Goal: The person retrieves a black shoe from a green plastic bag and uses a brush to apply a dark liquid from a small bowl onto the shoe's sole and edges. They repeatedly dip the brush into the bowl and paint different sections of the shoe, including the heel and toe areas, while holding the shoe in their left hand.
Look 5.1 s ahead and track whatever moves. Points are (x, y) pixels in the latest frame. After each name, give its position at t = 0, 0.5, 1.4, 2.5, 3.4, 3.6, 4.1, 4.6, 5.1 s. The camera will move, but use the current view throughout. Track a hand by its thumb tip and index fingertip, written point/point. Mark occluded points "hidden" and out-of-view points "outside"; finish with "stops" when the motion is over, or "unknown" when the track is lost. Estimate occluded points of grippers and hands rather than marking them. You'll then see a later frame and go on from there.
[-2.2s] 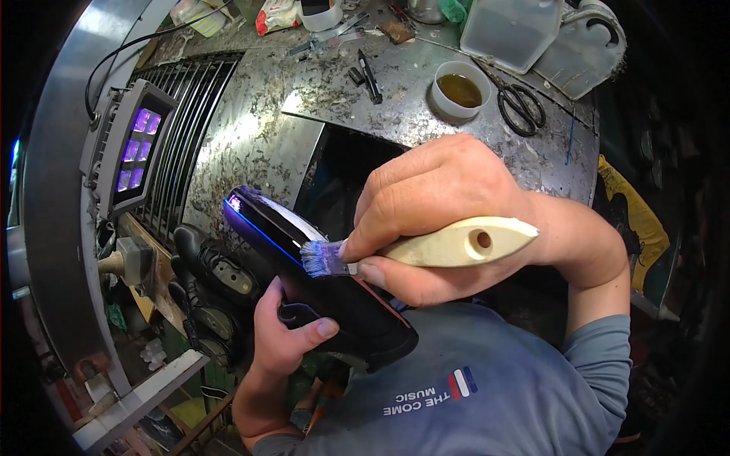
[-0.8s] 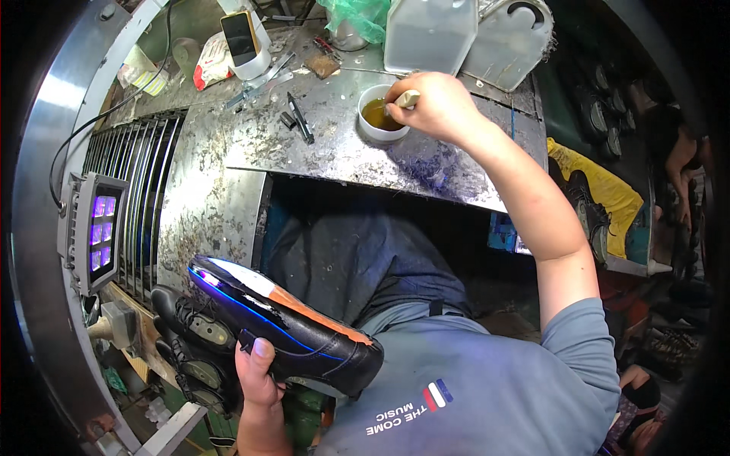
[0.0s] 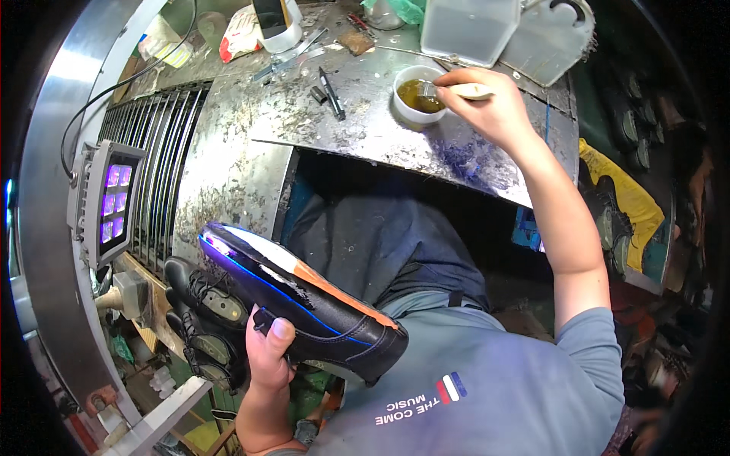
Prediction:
paintbrush with pale wooden handle: (456, 91) (391, 237) (402, 307) (455, 328) (483, 147) (455, 84) (453, 85) (452, 110) (415, 304)
left hand: (277, 319)/(286, 284) (296, 324)/(300, 282) (267, 304)/(288, 277) (262, 290)/(295, 260) (283, 292)/(335, 271) (294, 294)/(354, 274) (308, 287)/(356, 271) (306, 292)/(353, 273) (319, 285)/(366, 269)
right hand: (438, 92)/(440, 81) (344, 260)/(333, 240) (372, 311)/(367, 298) (416, 317)/(414, 304) (421, 155)/(416, 125) (439, 89)/(439, 78) (432, 85)/(433, 77) (428, 122)/(419, 100) (368, 319)/(371, 298)

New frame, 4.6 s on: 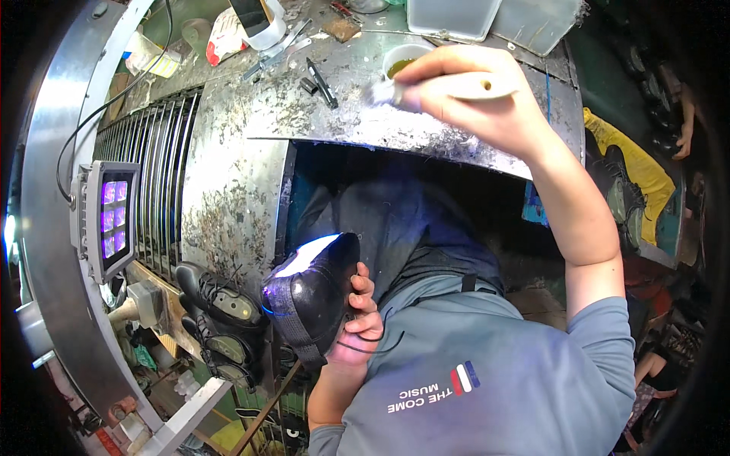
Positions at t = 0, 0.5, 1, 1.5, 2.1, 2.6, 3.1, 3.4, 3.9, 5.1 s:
paintbrush with pale wooden handle: (443, 88) (411, 298) (405, 284) (398, 284) (410, 252) (436, 167) (442, 177) (413, 169) (404, 194) (423, 66)
black leather shoe without outsole: (311, 294) (302, 299) (295, 311) (307, 316) (326, 307) (298, 272) (176, 168) (164, 151) (158, 144) (158, 144)
black leather shoe without outsole: (219, 296) (219, 296) (219, 296) (219, 296) (219, 296) (219, 296) (219, 296) (219, 296) (219, 296) (268, 303)
left hand: (313, 287)/(360, 264) (325, 279)/(371, 259) (332, 285)/(370, 272) (339, 297)/(371, 297) (353, 295)/(378, 289) (234, 285)/(273, 251) (169, 171)/(158, 180) (161, 156)/(141, 165) (169, 189)/(148, 189) (261, 312)/(277, 285)
right hand: (418, 102)/(407, 80) (362, 315)/(363, 293) (359, 311)/(350, 295) (360, 316)/(343, 311) (386, 287)/(370, 284) (423, 185)/(407, 165) (434, 197)/(421, 174) (402, 188)/(392, 165) (398, 211)/(384, 187) (417, 76)/(416, 66)

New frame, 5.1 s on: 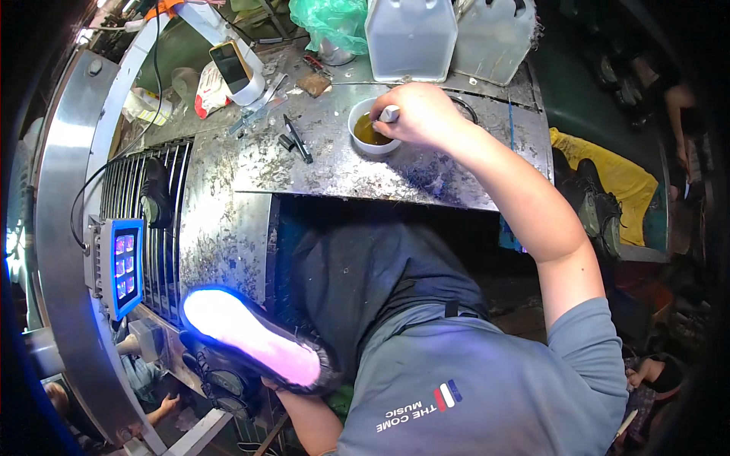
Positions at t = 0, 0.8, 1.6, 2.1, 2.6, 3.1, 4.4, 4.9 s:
paintbrush with pale wooden handle: (386, 116) (395, 116) (411, 133) (360, 270) (348, 277) (367, 296) (383, 323) (363, 321)
black leather shoe without outsole: (260, 340) (276, 348) (296, 348) (299, 344) (294, 345) (286, 343) (285, 333) (280, 329)
left hand: (255, 348)/(268, 324) (303, 354)/(276, 331) (277, 356)/(279, 350) (286, 363)/(297, 358) (285, 362)/(292, 355) (267, 352)/(271, 343) (265, 338)/(237, 307) (310, 358)/(272, 317)
right hand: (380, 127)/(379, 117) (383, 127)/(385, 114) (390, 146)/(385, 130) (330, 290)/(324, 272) (318, 307)/(316, 287) (342, 325)/(331, 315) (341, 336)/(329, 329) (309, 333)/(295, 320)

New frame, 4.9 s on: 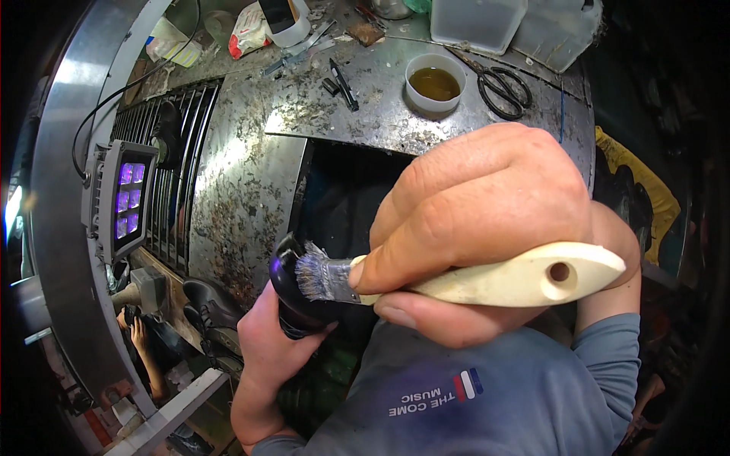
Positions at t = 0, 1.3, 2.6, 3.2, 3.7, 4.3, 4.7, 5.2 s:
paintbrush with pale wooden handle: (462, 280) (376, 265) (454, 80) (462, 88) (358, 268) (393, 306) (409, 313) (438, 321)
black leather shoe without outsole: (301, 287) (317, 308) (320, 307) (317, 307) (317, 311) (306, 305) (308, 301) (315, 305)
left hand: (332, 323)/(295, 272) (316, 338)/(329, 296) (284, 317)/(305, 289) (290, 322)/(306, 285) (302, 327)/(322, 286) (296, 321)/(312, 286) (283, 314)/(314, 280) (275, 301)/(309, 268)
right hand: (380, 294)/(369, 274) (341, 281)/(335, 270) (445, 82)/(445, 71) (441, 99)/(437, 81) (326, 294)/(327, 274) (368, 315)/(357, 303) (389, 322)/(394, 301) (396, 323)/(417, 298)

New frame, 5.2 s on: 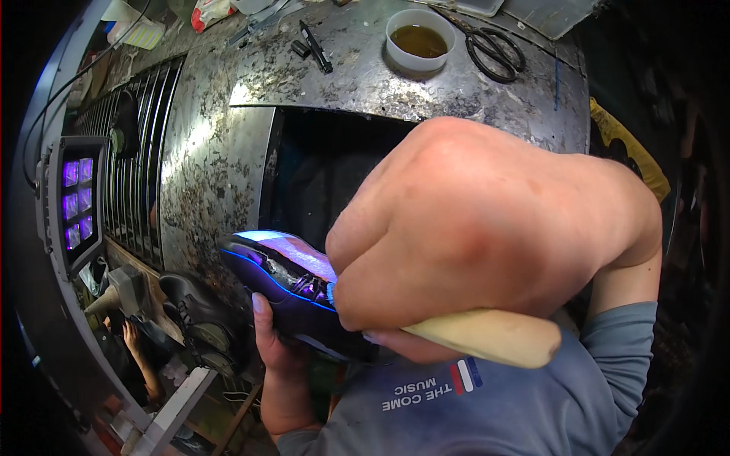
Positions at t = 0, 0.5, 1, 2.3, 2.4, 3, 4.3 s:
paintbrush with pale wooden handle: (445, 327) (477, 366) (516, 69) (431, 287) (423, 294) (429, 293) (406, 202)
black leather shoe without outsole: (294, 294) (304, 290) (311, 288) (291, 297) (291, 298) (287, 309) (281, 298)
left hand: (251, 295)/(285, 253) (260, 286)/(293, 247) (270, 289)/(322, 251) (306, 274)/(362, 241) (307, 274)/(363, 241) (319, 279)/(375, 256) (285, 282)/(343, 262)
right hand: (391, 331)/(417, 299) (433, 354)/(454, 302) (438, 80)/(432, 43) (367, 298)/(354, 273) (369, 311)/(355, 283) (380, 297)/(364, 283) (387, 240)/(366, 218)

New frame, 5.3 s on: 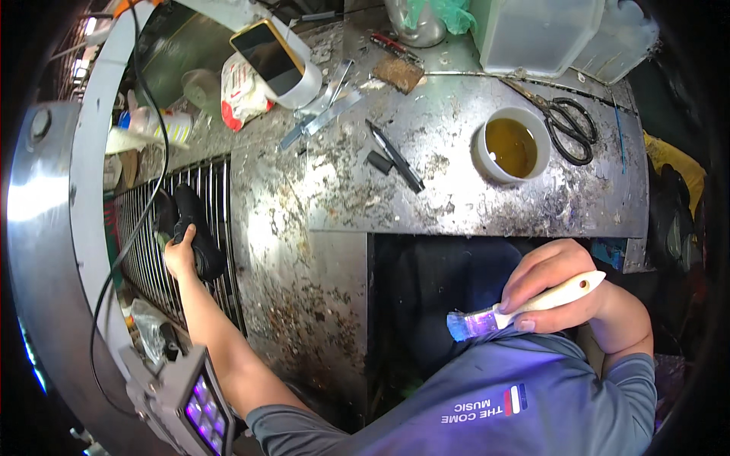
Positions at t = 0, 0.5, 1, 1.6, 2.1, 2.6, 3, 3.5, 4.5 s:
paintbrush with pale wooden handle: (527, 306) (517, 307) (540, 342) (564, 145) (561, 128) (570, 135) (557, 147) (575, 344) (493, 406)
black leather shoe without outsole: (301, 403) (301, 403) (305, 400) (350, 400) (414, 412) (405, 404) (448, 447) (452, 441) (441, 441)
left hand: (193, 227)/(173, 241) (211, 277)/(182, 271) (304, 392)/(293, 408) (320, 418)/(337, 375) (379, 422)/(401, 380) (430, 434)/(386, 392) (439, 425)/(413, 441) (434, 450)/outside (426, 446)/(434, 450)
right hand: (518, 327)/(508, 309) (515, 326)/(502, 310) (537, 353)/(526, 344) (552, 155)/(545, 132) (538, 142)/(533, 121) (548, 147)/(544, 122) (544, 148)/(540, 127) (557, 366)/(553, 349) (470, 431)/(459, 420)

